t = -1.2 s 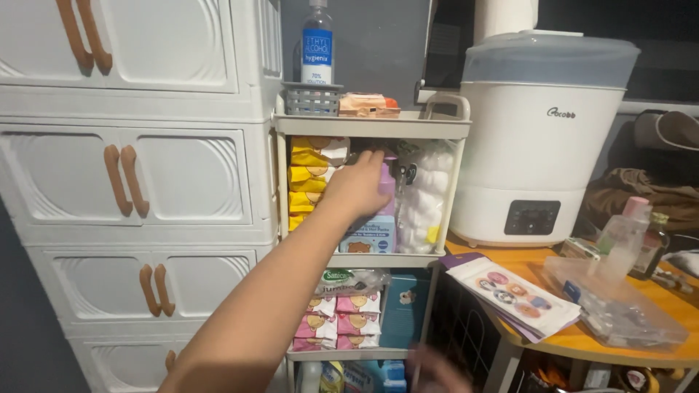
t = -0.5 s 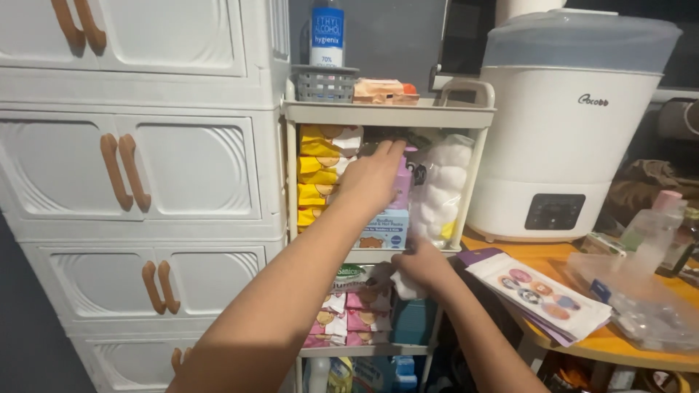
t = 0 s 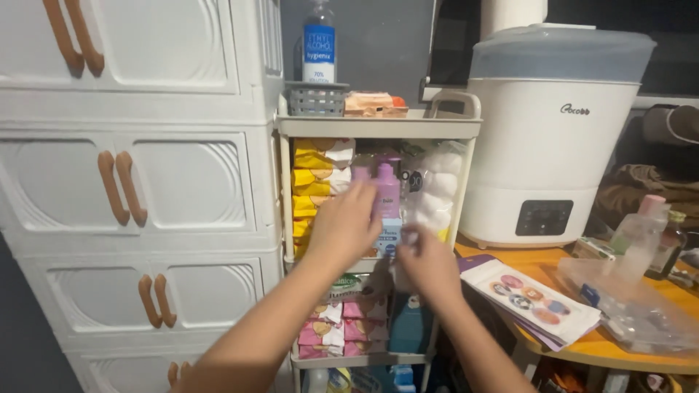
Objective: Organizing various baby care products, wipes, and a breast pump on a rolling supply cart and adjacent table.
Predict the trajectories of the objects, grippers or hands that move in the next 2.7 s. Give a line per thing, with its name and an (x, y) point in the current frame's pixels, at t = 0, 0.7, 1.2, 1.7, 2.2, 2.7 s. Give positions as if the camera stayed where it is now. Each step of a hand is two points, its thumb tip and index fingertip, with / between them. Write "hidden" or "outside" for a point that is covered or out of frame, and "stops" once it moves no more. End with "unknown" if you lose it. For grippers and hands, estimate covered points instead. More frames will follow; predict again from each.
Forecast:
large purple pump bottle: (387, 201) (382, 189) (423, 175) (541, 225) stops
small purple capped bottle: (360, 179) (360, 179) (360, 179) (360, 179) (370, 177) (379, 176)
left hand: (375, 217)/(373, 195) (366, 232)/(370, 226) (365, 237)/(366, 235) (368, 240)/(369, 228) (361, 185)/(358, 162) (387, 186)/(371, 142)
right hand: (398, 249)/(405, 230) (369, 195)/(394, 172) (419, 164)/(430, 148) (527, 185)/(553, 159) (574, 176)/(612, 154) (398, 250)/(392, 214)

